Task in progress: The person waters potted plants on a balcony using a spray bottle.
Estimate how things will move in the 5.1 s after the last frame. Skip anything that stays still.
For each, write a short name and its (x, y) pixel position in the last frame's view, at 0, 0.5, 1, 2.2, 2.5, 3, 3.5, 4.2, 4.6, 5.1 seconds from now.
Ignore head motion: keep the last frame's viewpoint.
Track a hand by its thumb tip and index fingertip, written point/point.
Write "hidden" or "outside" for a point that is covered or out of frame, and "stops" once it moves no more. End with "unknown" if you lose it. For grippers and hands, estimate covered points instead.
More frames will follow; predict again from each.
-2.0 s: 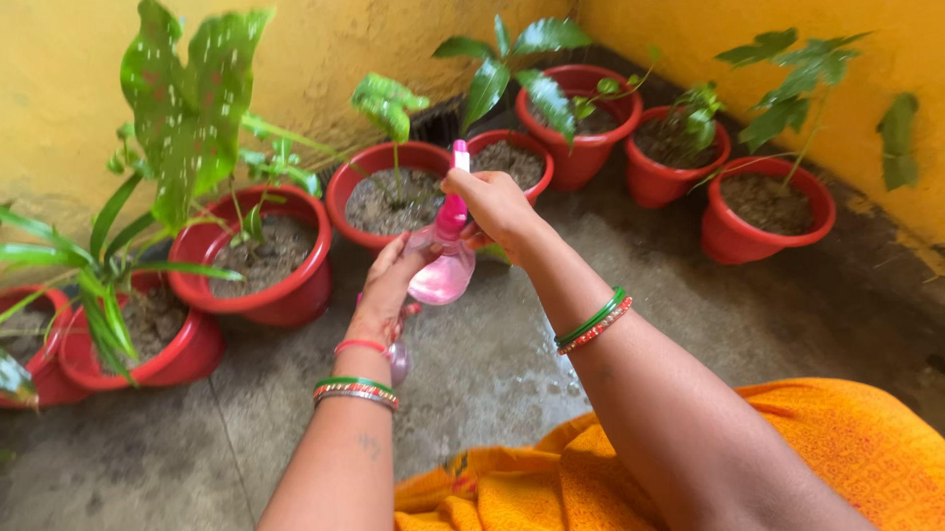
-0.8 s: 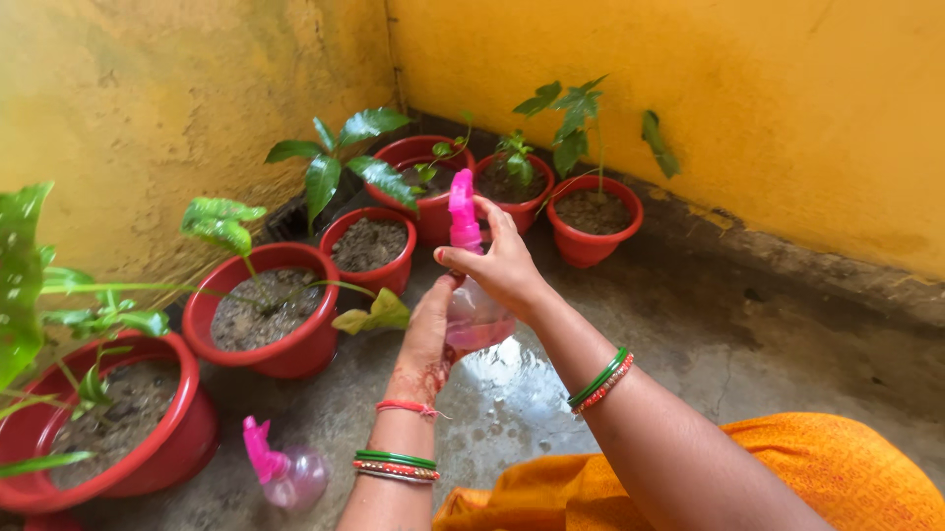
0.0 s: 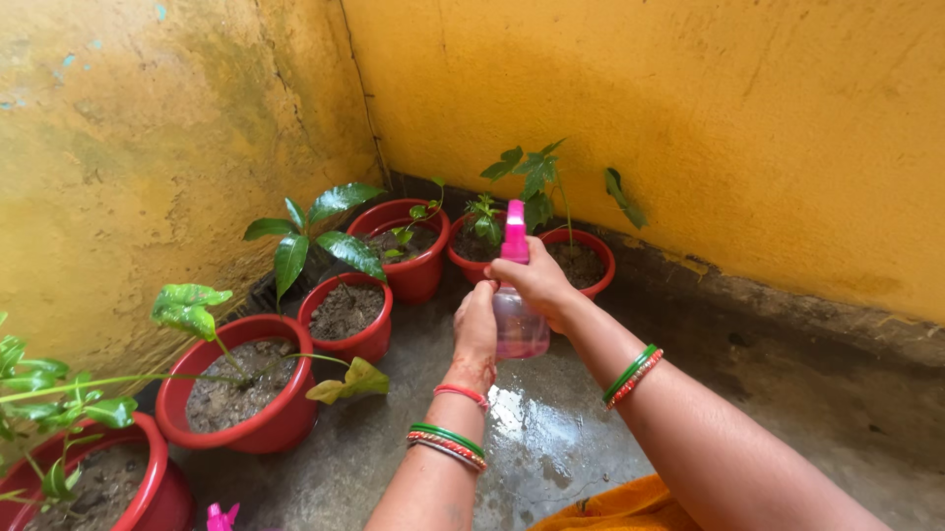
pink spray bottle: (517, 298) (555, 309) (581, 338) (578, 315) (578, 320) (571, 308) (554, 275) (560, 278) stops
left hand: (486, 282)/(504, 285) (522, 293)/(541, 301) (552, 321)/(570, 322) (548, 274)/(567, 299) (548, 278)/(567, 303) (540, 268)/(560, 300) (518, 229)/(541, 259) (532, 227)/(553, 256) (533, 230)/(555, 266) (533, 229)/(552, 267)
right hand: (492, 266)/(505, 247) (526, 282)/(538, 269) (558, 309)/(561, 297) (560, 283)/(568, 281) (559, 288)/(567, 287) (550, 276)/(563, 276) (537, 248)/(542, 237) (549, 248)/(563, 240) stops

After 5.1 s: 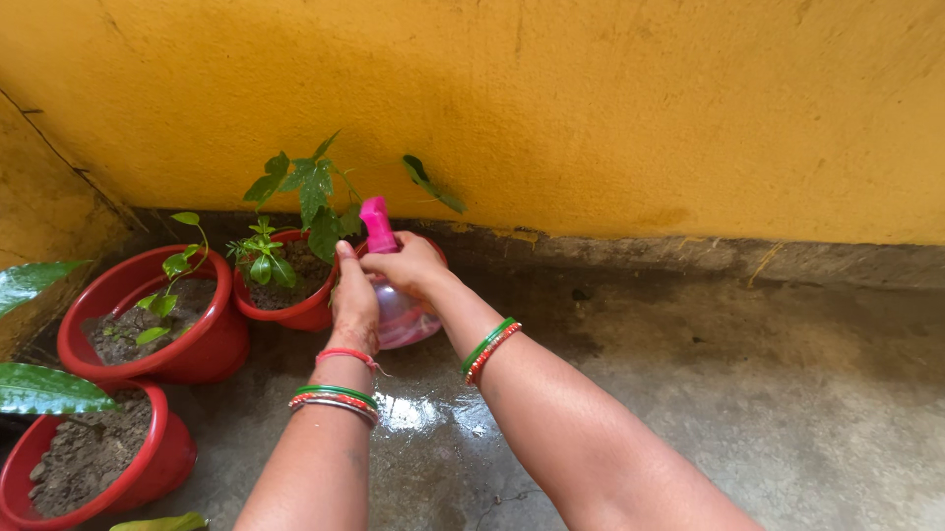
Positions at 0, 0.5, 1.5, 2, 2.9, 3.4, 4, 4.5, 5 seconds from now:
pink spray bottle: (394, 289) (358, 292) (422, 302) (379, 302) (349, 290) (360, 279) (353, 280) (348, 283) (362, 287)
left hand: (340, 244)/(383, 277) (301, 239)/(350, 276) (362, 266)/(403, 288) (321, 272)/(360, 299) (287, 259)/(334, 286) (301, 245)/(348, 274) (294, 248)/(343, 273) (289, 251)/(335, 277) (310, 245)/(343, 271)
right hand: (364, 266)/(380, 247) (326, 265)/(353, 248) (387, 281)/(396, 262) (345, 285)/(355, 264) (311, 273)/(330, 254) (323, 259)/(343, 243) (314, 262)/(330, 238) (306, 262)/(324, 245) (331, 266)/(352, 246)

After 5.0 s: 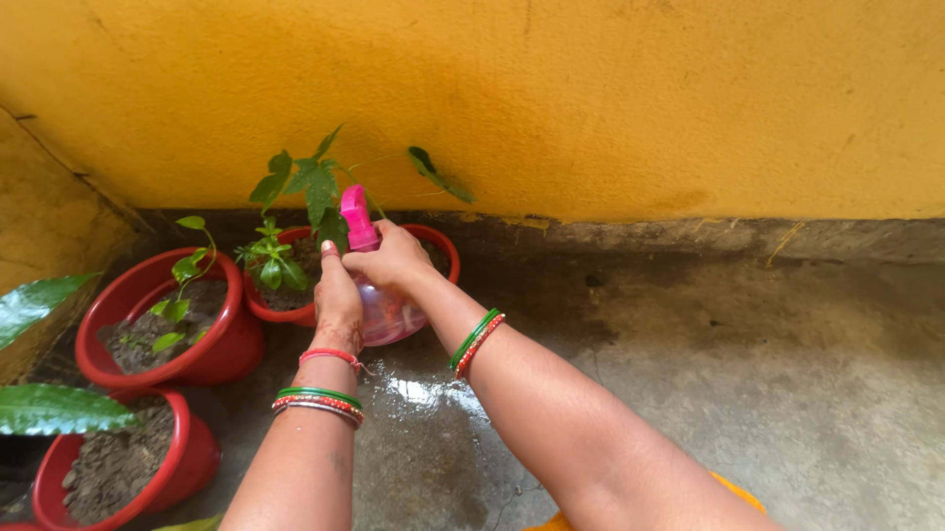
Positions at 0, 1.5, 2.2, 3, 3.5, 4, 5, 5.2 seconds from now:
pink spray bottle: (378, 285) (379, 298) (314, 303) (317, 299) (326, 289) (352, 296) (339, 342) (337, 344)
left hand: (324, 243)/(358, 268) (321, 258)/(363, 287) (241, 270)/(288, 297) (246, 267)/(295, 295) (256, 254)/(300, 282) (294, 268)/(340, 283) (270, 318)/(329, 333) (270, 323)/(328, 335)
right hand: (347, 264)/(366, 242) (343, 279)/(361, 259) (270, 286)/(286, 263) (270, 283)/(288, 257) (281, 270)/(294, 249) (313, 278)/(321, 256) (295, 327)/(306, 308) (295, 333)/(305, 311)

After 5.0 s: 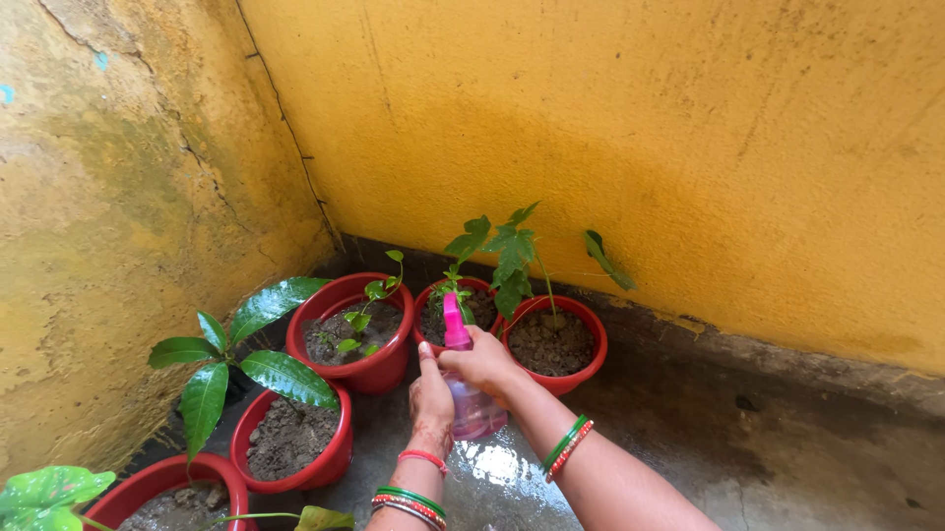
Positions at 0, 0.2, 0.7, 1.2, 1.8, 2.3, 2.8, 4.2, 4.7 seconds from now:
pink spray bottle: (468, 382) (465, 384) (455, 387) (454, 392) (443, 338) (422, 359) (425, 369) (529, 390) (544, 387)
left hand: (421, 344)/(457, 371) (418, 348)/(456, 373) (409, 352)/(445, 379) (408, 356)/(443, 383) (395, 303)/(430, 328) (375, 327)/(413, 347) (378, 335)/(418, 356) (490, 344)/(520, 376) (503, 343)/(533, 373)
right hand: (440, 359)/(448, 344) (437, 363)/(446, 346) (428, 367)/(436, 350) (427, 373)/(436, 352) (410, 318)/(422, 303) (392, 342)/(401, 330) (394, 351)/(406, 335) (505, 361)/(518, 343) (517, 359)/(530, 342)

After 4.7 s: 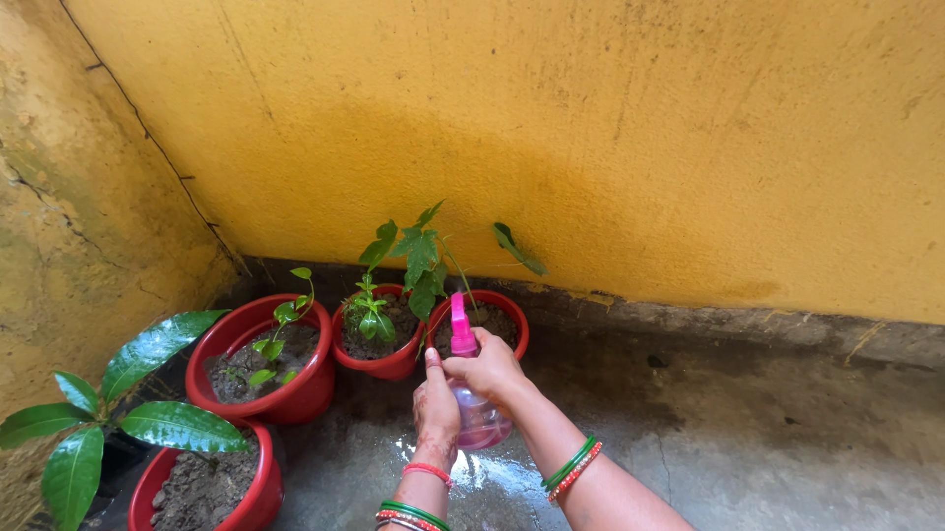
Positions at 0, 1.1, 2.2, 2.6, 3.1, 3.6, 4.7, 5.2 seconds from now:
pink spray bottle: (474, 388) (443, 348) (406, 323) (410, 323) (427, 338) (441, 320) (463, 321) (457, 331)
left hand: (427, 350)/(464, 375) (392, 311)/(429, 333) (358, 291)/(402, 312) (364, 287)/(401, 310) (385, 297)/(419, 322) (397, 284)/(431, 309) (425, 277)/(454, 301) (416, 293)/(449, 314)
right hand: (442, 365)/(455, 344) (407, 324)/(429, 304) (378, 301)/(400, 282) (383, 298)/(411, 281) (402, 313)/(427, 297) (412, 295)/(431, 282) (441, 292)/(465, 279) (434, 310)/(454, 293)

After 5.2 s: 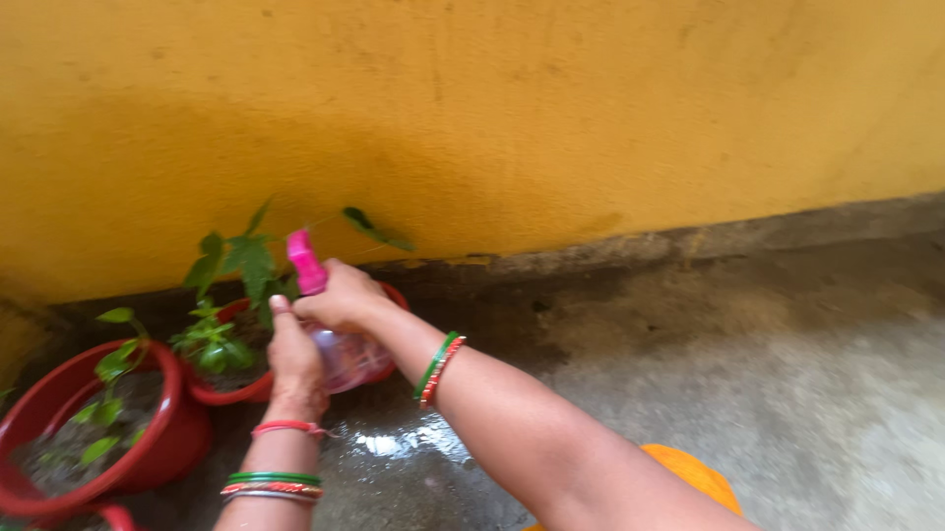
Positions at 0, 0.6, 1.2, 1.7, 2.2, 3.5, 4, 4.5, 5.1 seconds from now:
pink spray bottle: (334, 327) (260, 349) (266, 346) (269, 346) (261, 370) (247, 389) (213, 412) (183, 464) (174, 473)
left hand: (274, 299)/(323, 312) (192, 324)/(245, 328) (190, 325)/(252, 337) (196, 321)/(260, 333) (188, 340)/(257, 342) (162, 375)/(236, 366) (117, 399)/(197, 388) (78, 466)/(168, 442) (71, 478)/(158, 456)
right hand: (298, 312)/(321, 289) (216, 336)/(249, 309) (212, 333)/(247, 308) (222, 331)/(255, 304) (201, 356)/(226, 334) (196, 384)/(203, 356) (152, 408)/(162, 382) (114, 464)/(127, 436) (104, 482)/(119, 451)

